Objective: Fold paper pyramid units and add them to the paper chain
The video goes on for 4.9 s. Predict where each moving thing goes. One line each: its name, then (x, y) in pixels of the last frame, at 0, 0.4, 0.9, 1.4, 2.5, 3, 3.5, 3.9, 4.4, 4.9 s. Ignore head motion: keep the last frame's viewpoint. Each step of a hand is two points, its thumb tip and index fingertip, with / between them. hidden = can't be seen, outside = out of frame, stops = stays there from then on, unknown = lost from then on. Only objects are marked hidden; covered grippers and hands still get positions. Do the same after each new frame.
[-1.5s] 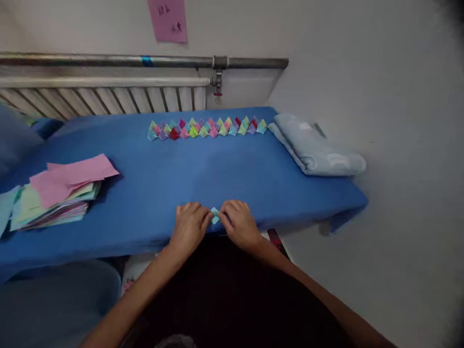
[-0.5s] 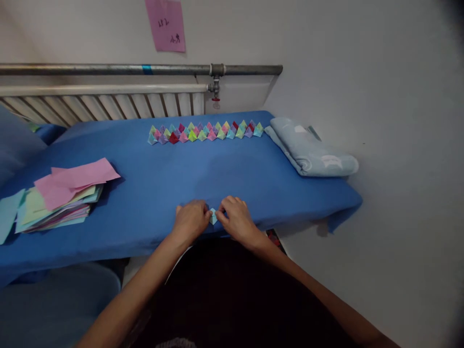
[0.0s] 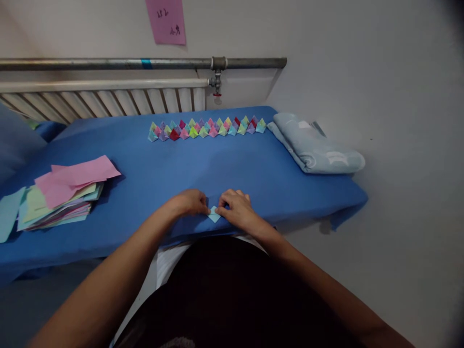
light blue folded paper unit: (214, 215) (213, 215) (214, 214) (213, 213) (222, 196) (220, 199) (218, 216) stops
left hand: (208, 212)/(204, 212) (208, 213)/(204, 215) (212, 215)/(207, 214) (213, 215)/(211, 210) (222, 199)/(213, 196) (214, 199)/(216, 201) (215, 218)/(218, 218) (216, 220)/(218, 218) (215, 211)/(213, 217) (213, 210)/(210, 217)
right hand: (217, 207)/(220, 210) (216, 208)/(220, 210) (217, 208)/(219, 210) (222, 210)/(222, 210) (222, 199)/(223, 203) (224, 201)/(222, 206) (224, 222)/(218, 215) (225, 221)/(220, 218) (224, 211)/(225, 216) (223, 210)/(226, 215)

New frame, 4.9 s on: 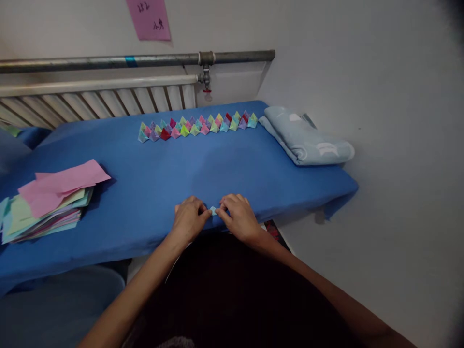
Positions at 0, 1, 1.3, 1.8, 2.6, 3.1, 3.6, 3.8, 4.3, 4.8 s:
left hand: (208, 209)/(205, 215) (206, 212)/(200, 210) (206, 213)/(200, 210) (207, 215)/(198, 212) (206, 215)/(198, 212) stops

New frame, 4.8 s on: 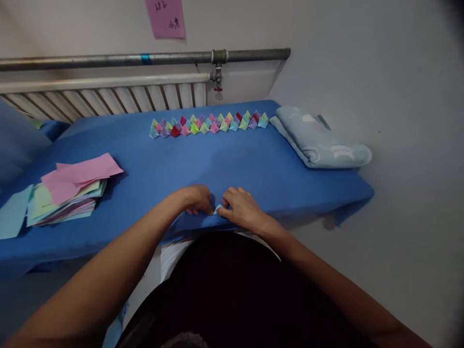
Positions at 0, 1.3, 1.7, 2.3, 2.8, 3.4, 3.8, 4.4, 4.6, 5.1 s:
light blue folded paper unit: (218, 210) (222, 208) (221, 209) (220, 209) (221, 209) (220, 210) (217, 205) (213, 159) (210, 155) (210, 155)
left hand: (212, 214)/(209, 212) (215, 213)/(210, 211) (215, 213)/(210, 210) (217, 212)/(210, 210) (216, 212)/(209, 211) (215, 211)/(207, 210) (214, 205)/(214, 206) (210, 160)/(210, 161) (208, 155)/(209, 157) (210, 154)/(211, 153)
right hand: (220, 207)/(226, 209) (229, 207)/(231, 208) (231, 207)/(231, 207) (222, 208)/(227, 206) (227, 208)/(230, 207) (228, 208)/(225, 207) (223, 205)/(220, 205) (220, 158)/(217, 158) (215, 152)/(213, 151) (214, 154)/(211, 153)

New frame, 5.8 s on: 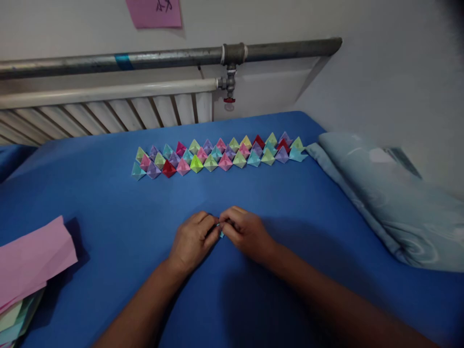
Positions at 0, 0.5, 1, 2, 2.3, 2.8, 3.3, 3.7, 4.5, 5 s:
light blue folded paper unit: (220, 230) (221, 230) (220, 230) (218, 227) (216, 226) (212, 225) (211, 229) (216, 236) (212, 230) (212, 224)
left hand: (219, 225)/(219, 228) (220, 227)/(218, 233) (219, 227)/(220, 231) (214, 226)/(216, 220) (215, 226)/(215, 222) (209, 221)/(209, 209) (210, 224)/(212, 211) (214, 230)/(222, 219) (211, 222)/(212, 221) (209, 220)/(208, 217)
right hand: (225, 223)/(221, 226) (227, 224)/(223, 227) (226, 227)/(221, 230) (226, 227)/(224, 232) (226, 227)/(223, 234) (224, 237)/(220, 242) (219, 250)/(218, 255) (221, 231)/(221, 230) (221, 228)/(221, 228) (225, 226)/(223, 229)

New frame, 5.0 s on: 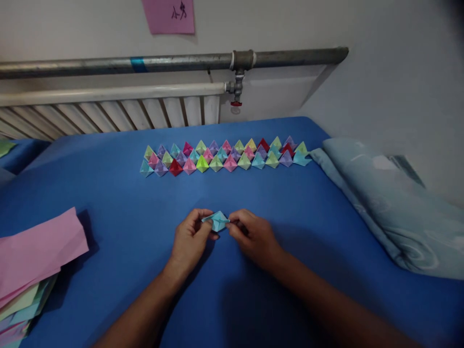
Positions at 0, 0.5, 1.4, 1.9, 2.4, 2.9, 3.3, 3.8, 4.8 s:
light blue folded paper unit: (217, 221) (217, 231) (222, 230) stops
left hand: (215, 217)/(213, 214) (212, 223)/(219, 215) (220, 225)/(222, 221) (217, 224)/(218, 227) (216, 224)/(215, 230) (217, 226)/(218, 231) (215, 227)/(217, 227) (215, 225)/(217, 230) (215, 224)/(215, 232)

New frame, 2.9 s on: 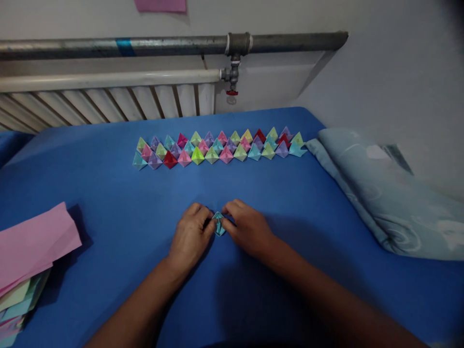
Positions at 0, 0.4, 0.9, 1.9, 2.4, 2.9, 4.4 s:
right hand: (224, 217)/(223, 218) (224, 216)/(224, 213) (222, 215)/(221, 215) (218, 212)/(217, 220) (220, 205)/(218, 215) (219, 212)/(214, 215) (225, 221)/(218, 215)

